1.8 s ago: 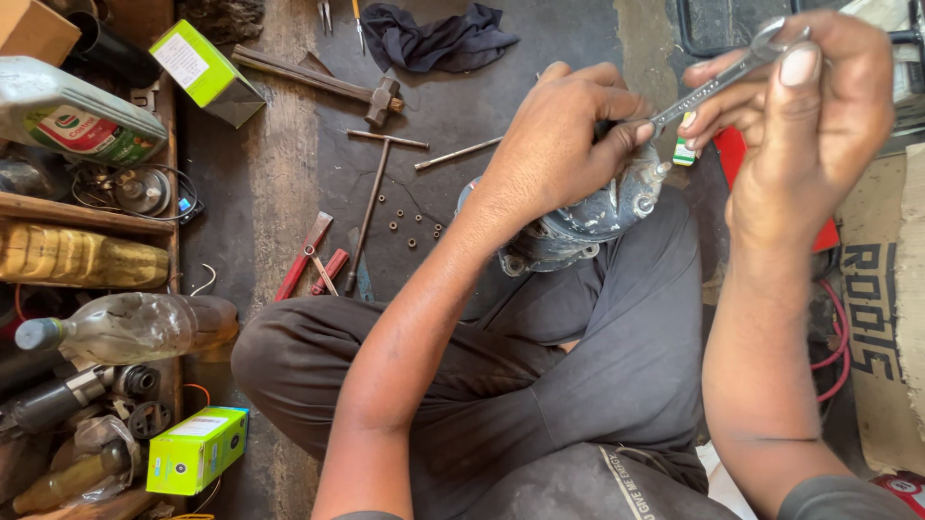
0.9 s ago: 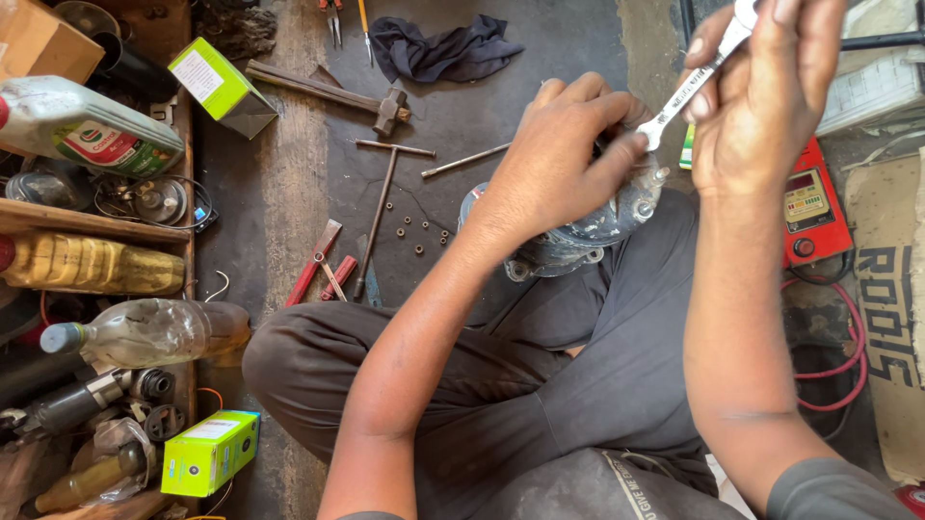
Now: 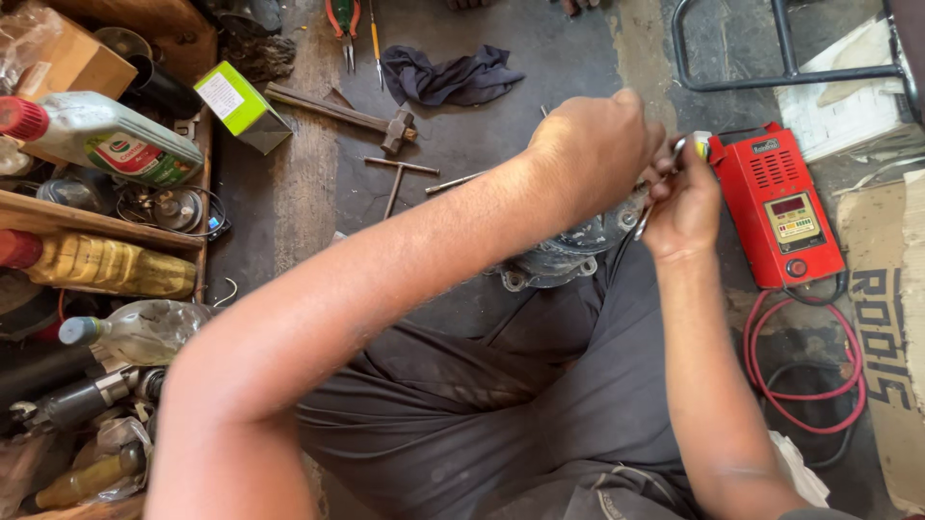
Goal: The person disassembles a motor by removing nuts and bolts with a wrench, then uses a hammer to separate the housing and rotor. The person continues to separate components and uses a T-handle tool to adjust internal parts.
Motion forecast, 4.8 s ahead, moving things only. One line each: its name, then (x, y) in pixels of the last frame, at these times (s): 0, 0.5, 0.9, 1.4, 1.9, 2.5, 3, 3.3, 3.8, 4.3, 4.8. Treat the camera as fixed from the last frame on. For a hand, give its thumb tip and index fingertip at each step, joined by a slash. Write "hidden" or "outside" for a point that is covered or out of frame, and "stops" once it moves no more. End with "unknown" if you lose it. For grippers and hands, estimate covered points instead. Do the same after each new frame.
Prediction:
silver open-ended wrench: (658, 191) hidden hidden hidden hidden hidden hidden hidden hidden hidden (723, 243)
grey starter motor body: (567, 246) (567, 246) (563, 244) (561, 243) (564, 240) (564, 241) (558, 239) (559, 238) (558, 238) (552, 228) (553, 229)
short dark bolt: hidden hidden hidden hidden hidden hidden hidden hidden hidden (421, 122) (415, 190)
left hand: (623, 172)/(639, 122) (630, 183)/(603, 160) (630, 190)/(621, 136) (630, 171)/(624, 132) (637, 168)/(609, 141) (641, 161)/(598, 146) (646, 153)/(619, 122) (657, 157)/(606, 143) (643, 152)/(609, 151) (414, 141)/(405, 134) (428, 221)/(428, 211)
right hand: (697, 134)/(679, 140) (667, 145)/(642, 139) (627, 174)/(604, 162) (623, 173)/(599, 161) (618, 171)/(599, 155) (618, 169)/(594, 158) (616, 169)/(593, 160) (618, 171)/(593, 159) (615, 177)/(592, 164) (663, 159)/(640, 156) (788, 203)/(778, 201)

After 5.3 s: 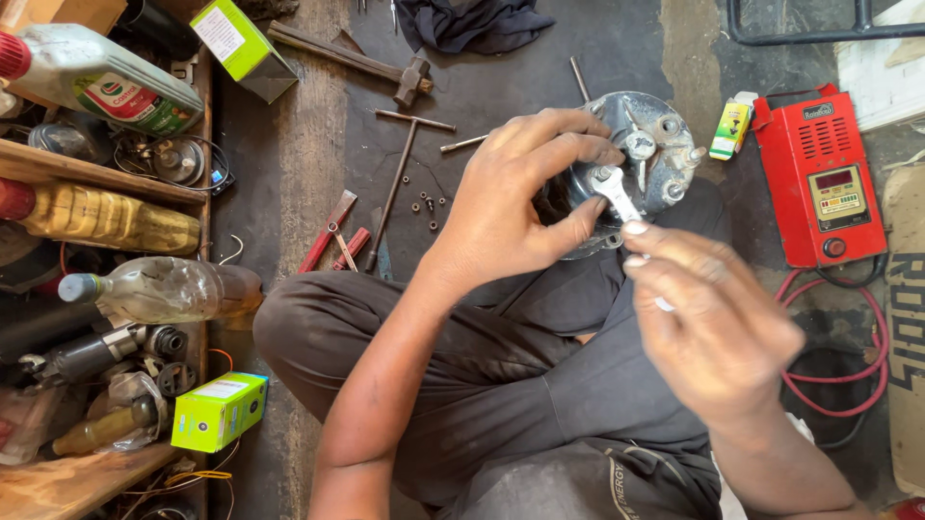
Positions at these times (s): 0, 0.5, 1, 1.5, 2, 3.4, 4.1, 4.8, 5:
silver open-ended wrench: (633, 224) (606, 232) (641, 224) (658, 133) hidden (583, 127) hidden hidden hidden
grey starter motor body: (590, 195) (595, 189) (591, 194) (582, 199) (568, 215) (579, 203) (570, 200) (561, 205) (559, 204)
round grey motor end cap: (632, 153) (635, 149) (632, 151) (624, 155) (610, 180) (619, 170) (608, 157) stops
left hand: (597, 208)/(611, 147) (595, 209)/(621, 160) (603, 206)/(609, 147) (606, 196)/(583, 160) (500, 153)/(480, 120) (599, 203)/(568, 169) (503, 151)/(498, 133) (524, 174)/(514, 157) (521, 170)/(512, 153)
right hand: (644, 263)/(647, 258) (572, 256)/(596, 245) (633, 253)/(667, 244) (684, 111)/(736, 29) (508, 105)/(477, 86) (548, 56)/(563, 72) (596, 180)/(621, 160) (580, 189)/(592, 145) (604, 196)/(591, 153)

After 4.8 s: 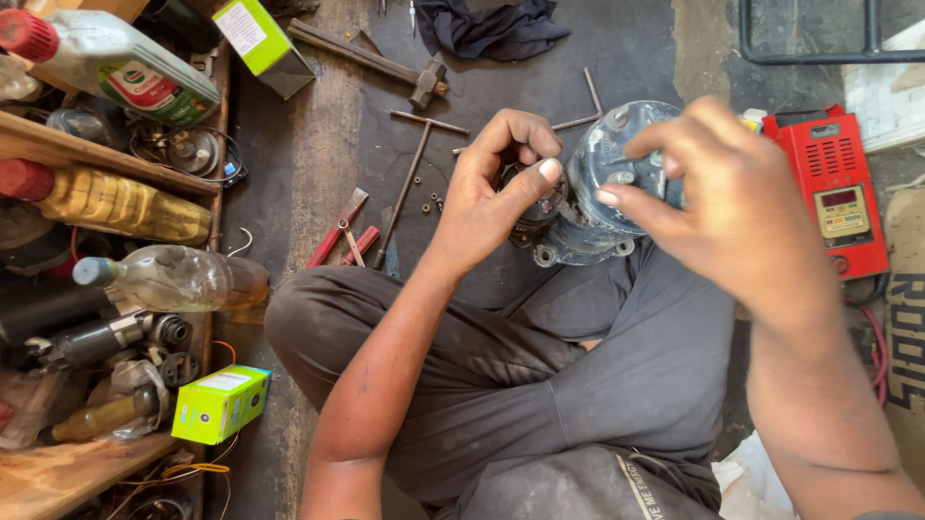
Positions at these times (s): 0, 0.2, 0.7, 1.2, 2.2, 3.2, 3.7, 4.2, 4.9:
grey starter motor body: (590, 205) (588, 204) (587, 205) (588, 203) (591, 200) (588, 203) (604, 198) (604, 198) (624, 200)
round grey motor end cap: (636, 162) (636, 162) (636, 162) (636, 162) (636, 162) (636, 162) (636, 162) (636, 162) (661, 158)
short dark bolt: (620, 178) (621, 181) hidden hidden (624, 174) (685, 155) hidden hidden (463, 237)
left hand: (554, 173)/(546, 157) (552, 170)/(544, 153) (551, 168)/(544, 158) (551, 165)/(541, 157) (548, 167)/(539, 156) (534, 164)/(530, 155) (531, 164)/(536, 140) (561, 182)/(555, 146) (668, 252)/(605, 88)
right hand: (610, 191)/(626, 148) (632, 199)/(623, 157) (624, 194)/(640, 165) (614, 184)/(633, 158) (623, 198)/(629, 162) (683, 171)/(689, 151) (461, 258)/(456, 259) (477, 303)/(476, 294) (614, 382)/(593, 362)

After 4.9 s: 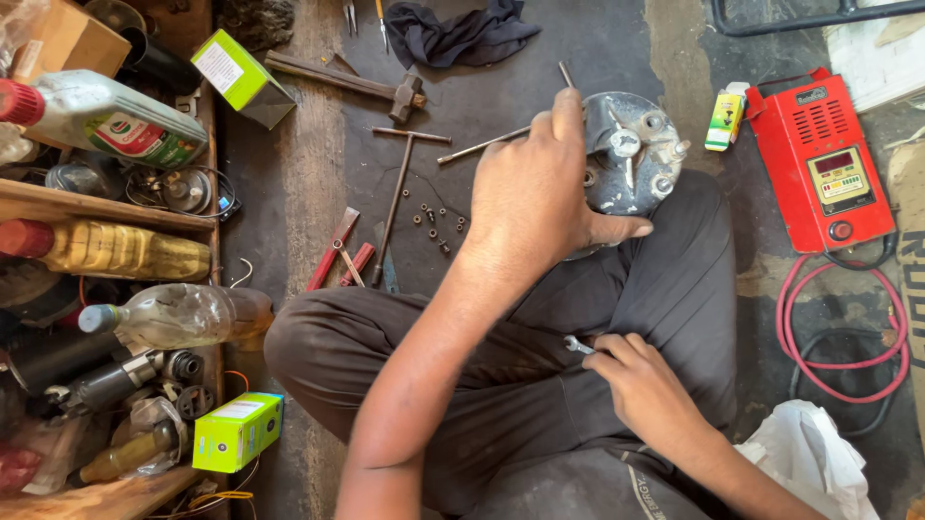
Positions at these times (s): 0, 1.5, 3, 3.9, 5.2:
silver open-ended wrench: (593, 351) (574, 320) stops
grey starter motor body: (593, 195) (606, 194) (575, 182) (579, 175) (563, 164)
round grey motor end cap: (622, 150) (664, 146) (608, 130) (621, 132) (596, 120)
left hand: (641, 243)/(559, 86) (506, 130)/(548, 145) (483, 124)/(515, 132) (448, 144)/(483, 119) (469, 90)/(491, 76)
right hand: (611, 375)/(587, 357) (779, 136)/(728, 116) (624, 153)/(592, 143) (586, 104)/(566, 95) (580, 109)/(571, 100)

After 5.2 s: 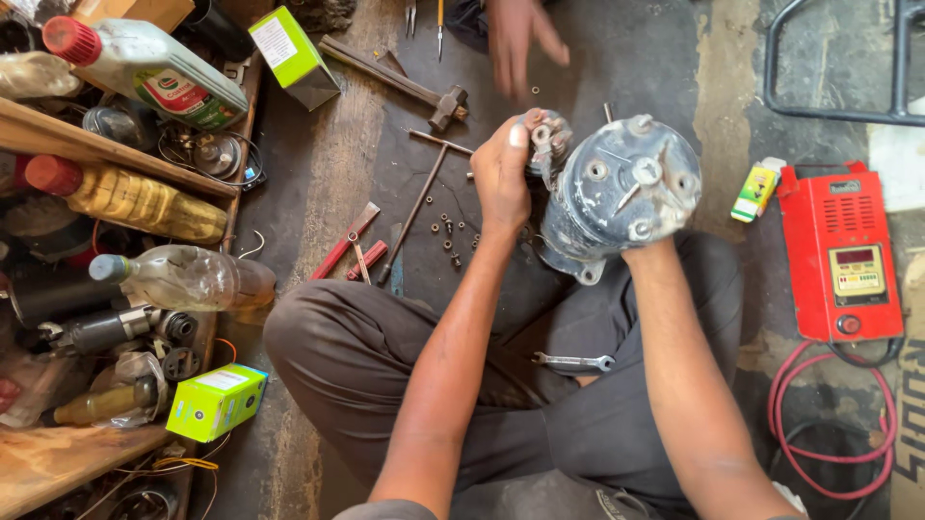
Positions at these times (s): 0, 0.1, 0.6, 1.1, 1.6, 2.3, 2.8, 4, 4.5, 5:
grey starter motor body: (596, 214) (601, 211) (600, 230) (592, 226) (604, 222) (619, 227) (594, 217) (594, 217) (594, 217) (569, 227)
round grey motor end cap: (636, 179) (638, 180) (649, 179) (648, 185) (658, 178) (667, 186) (645, 183) (645, 183) (645, 183) (621, 172)
small sledge hammer: (400, 81) (400, 81) (400, 81) (400, 81) (400, 81) (400, 81) (400, 81) (428, 79) (650, 337) (599, 341)
left hand: (518, 128)/(541, 117) (513, 139)/(534, 127) (596, 183)/(590, 71) (665, 255)/(602, 114) (656, 205)/(626, 107) (639, 132)/(636, 119) (430, 200)/(422, 201) (458, 98)/(431, 77) (673, 347)/(654, 318) (618, 239)/(611, 117)
right hand: (619, 161)/(612, 149) (616, 154)/(609, 143) (596, 331)/(592, 323) (560, 365)/(542, 344) (470, 286)/(468, 268) (743, 237)/(750, 205) (550, 335)/(548, 326) (526, 331)/(522, 320) (716, 310)/(667, 269) (698, 257)/(644, 264)

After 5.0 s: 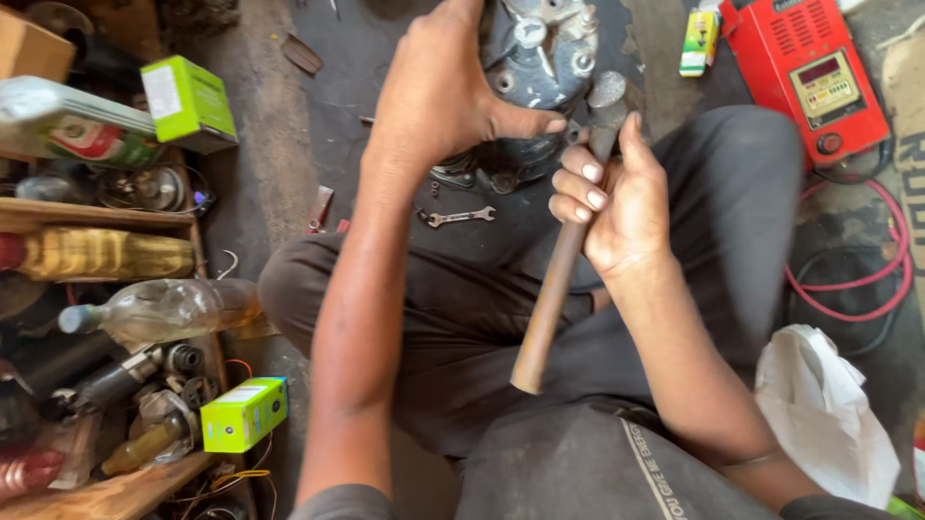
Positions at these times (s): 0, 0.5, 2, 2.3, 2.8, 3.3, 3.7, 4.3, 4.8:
grey starter motor body: (499, 130) (508, 129) (520, 120) (538, 127) (513, 134) (511, 132) (530, 116) stops
round grey motor end cap: (529, 51) (530, 47) (525, 53) (553, 84) (528, 84) (548, 75) (526, 36) (326, 39) (409, 84)
small sledge hammer: (571, 238) (594, 242) (652, 224) (622, 265) (645, 229) (653, 232) (633, 241) (613, 256) (602, 245)
left hand: (552, 125)/outside (548, 124)/outside (505, 132)/outside (570, 184)/outside (558, 131)/(515, 17) (576, 133)/outside (539, 108)/outside (260, 12)/(328, 1) (367, 41)/(403, 60)
right hand: (648, 117)/(595, 144) (648, 140)/(595, 166) (684, 110)/(631, 137) (643, 165)/(612, 191) (659, 137)/(614, 152) (663, 129)/(620, 146) (634, 140)/(594, 162) (589, 189)/(587, 199) (579, 190)/(583, 197)

